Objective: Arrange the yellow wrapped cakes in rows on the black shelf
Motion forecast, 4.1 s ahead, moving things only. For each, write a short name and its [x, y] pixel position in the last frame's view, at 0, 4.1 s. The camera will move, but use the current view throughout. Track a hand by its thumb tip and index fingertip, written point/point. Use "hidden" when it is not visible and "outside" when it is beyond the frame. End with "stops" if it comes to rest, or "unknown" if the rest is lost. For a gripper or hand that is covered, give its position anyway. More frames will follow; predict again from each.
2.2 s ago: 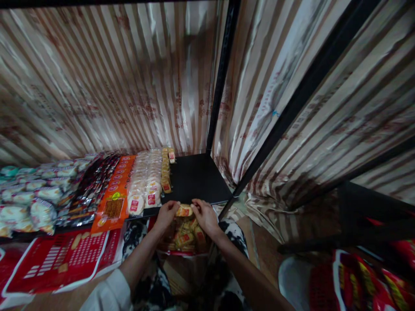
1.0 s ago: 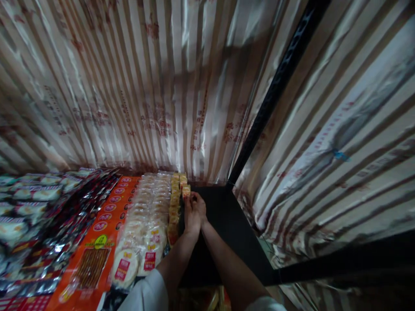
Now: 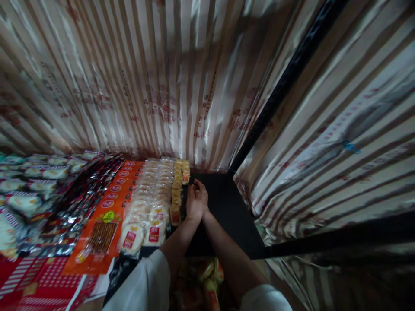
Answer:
right hand: [194, 189]/[192, 181] [215, 269]/[207, 269]

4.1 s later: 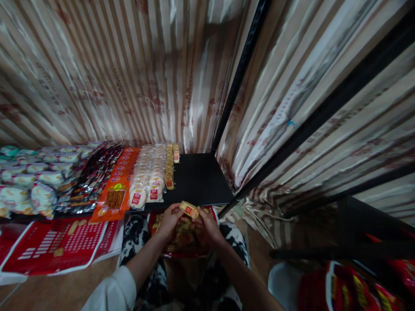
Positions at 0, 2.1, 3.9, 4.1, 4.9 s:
yellow wrapped cake: [189, 210] [177, 159] stops
left hand: [186, 209]/[183, 206] [180, 165]/[179, 162] unknown
right hand: [197, 206]/[193, 209] [181, 164]/[182, 157] [177, 223]/[174, 222] [186, 219]/[185, 225] [188, 199]/[188, 193]

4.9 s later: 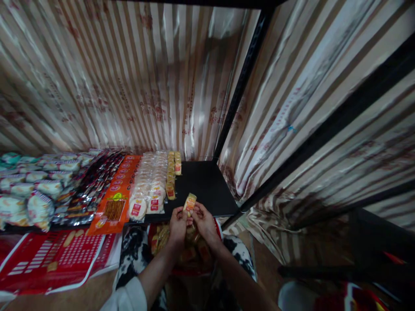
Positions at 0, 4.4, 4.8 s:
yellow wrapped cake: [189, 204] [179, 172] [179, 172]
yellow wrapped cake: hidden [188, 211] [186, 186]
right hand: [190, 210]/[190, 204] [190, 215]/[189, 209] [189, 190]/[189, 184]

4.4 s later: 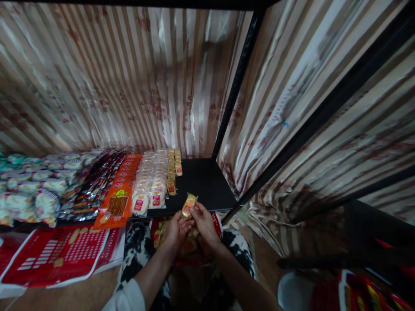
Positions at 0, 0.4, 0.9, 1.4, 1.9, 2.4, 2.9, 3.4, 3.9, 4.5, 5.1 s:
yellow wrapped cake: [189, 205] [187, 183] [180, 173] stops
yellow wrapped cake: hidden hidden hidden hidden hidden hidden [194, 227] [190, 221] [190, 195] [181, 178] [179, 179]
right hand: [191, 208]/[190, 203] [189, 185]/[189, 180] [183, 176]/[183, 171] [183, 178]/[181, 169] [190, 189]/[188, 184] [202, 226]/[200, 218] [204, 224]/[203, 224] [198, 227]/[197, 222] [192, 197]/[192, 193] [183, 179]/[183, 177] [181, 178]/[181, 173]

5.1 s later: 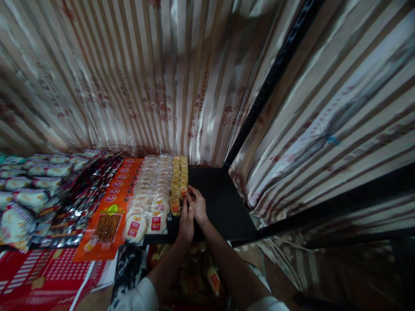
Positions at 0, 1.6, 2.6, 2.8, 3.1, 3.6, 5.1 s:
right hand: [187, 194]/[187, 187] [197, 289]/[189, 269] [191, 205]/[192, 202] [188, 200]/[189, 198] [188, 202]/[190, 193] [187, 203]/[187, 194] unknown

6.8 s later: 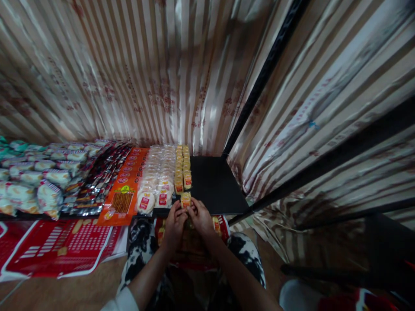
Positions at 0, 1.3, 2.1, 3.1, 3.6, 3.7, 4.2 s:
yellow wrapped cake: [186, 200] [178, 192] stops
yellow wrapped cake: hidden hidden hidden hidden [195, 230] [197, 223] [200, 209]
left hand: [185, 212]/[180, 202] [181, 209]/[180, 198] [174, 245]/[177, 238] [186, 233]/[187, 235] [195, 227]/[193, 224] [192, 223]/[190, 221] [196, 224]/[193, 221]
right hand: [189, 207]/[188, 198] [182, 198]/[181, 188] [186, 242]/[179, 235] [191, 245]/[187, 234] [199, 232]/[199, 225] [204, 226]/[205, 218] [203, 212]/[200, 206]

